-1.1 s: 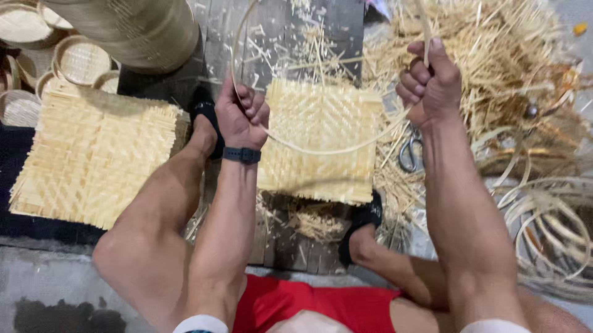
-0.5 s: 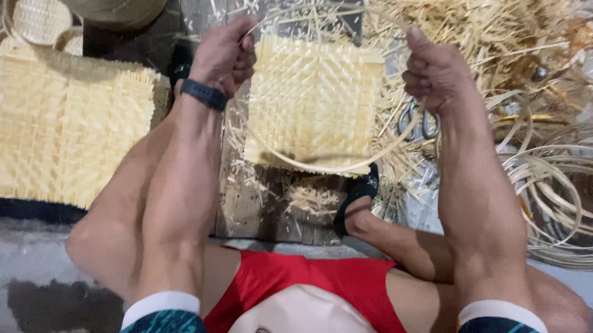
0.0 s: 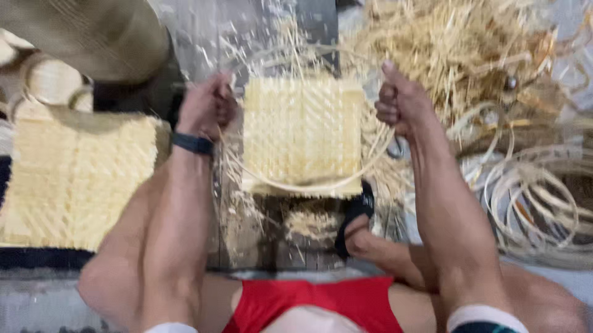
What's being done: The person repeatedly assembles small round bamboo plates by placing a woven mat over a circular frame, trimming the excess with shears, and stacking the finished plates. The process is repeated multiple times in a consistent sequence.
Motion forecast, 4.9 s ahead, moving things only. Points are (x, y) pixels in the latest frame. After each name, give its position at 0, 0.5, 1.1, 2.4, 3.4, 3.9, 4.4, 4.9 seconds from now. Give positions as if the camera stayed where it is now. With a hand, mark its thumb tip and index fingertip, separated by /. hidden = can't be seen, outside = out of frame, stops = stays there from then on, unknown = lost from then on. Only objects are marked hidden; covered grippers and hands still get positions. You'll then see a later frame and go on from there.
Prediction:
thin bamboo hoop: (306, 118) (298, 74) (295, 64) (304, 134) (305, 147) stops
left hand: (222, 72)/(218, 95) (214, 59)/(221, 79) (204, 68)/(222, 76) (250, 138)/(247, 140) (259, 149)/(253, 145) (259, 147)/(256, 144) (295, 101)/(291, 89) (299, 89)/(298, 90)
right hand: (386, 66)/(388, 92) (386, 65)/(378, 76) (386, 60)/(363, 66) (355, 130)/(356, 123) (351, 132)/(358, 134) (350, 133)/(355, 135) (284, 187)/(290, 151) (296, 134)/(297, 123)

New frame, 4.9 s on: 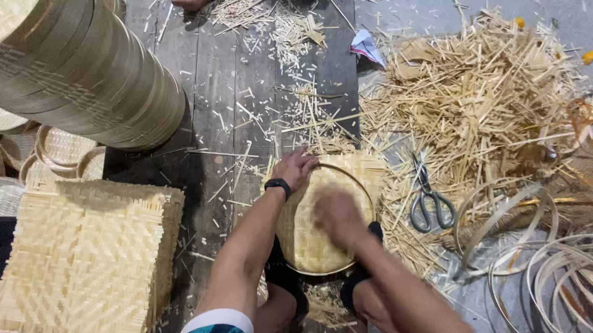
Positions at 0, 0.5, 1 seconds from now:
left hand: (317, 160)/(316, 158) (318, 157)/(315, 161) (304, 160)/(297, 165)
right hand: (313, 219)/(315, 202) (339, 157)/(342, 159) (355, 173)/(355, 185)

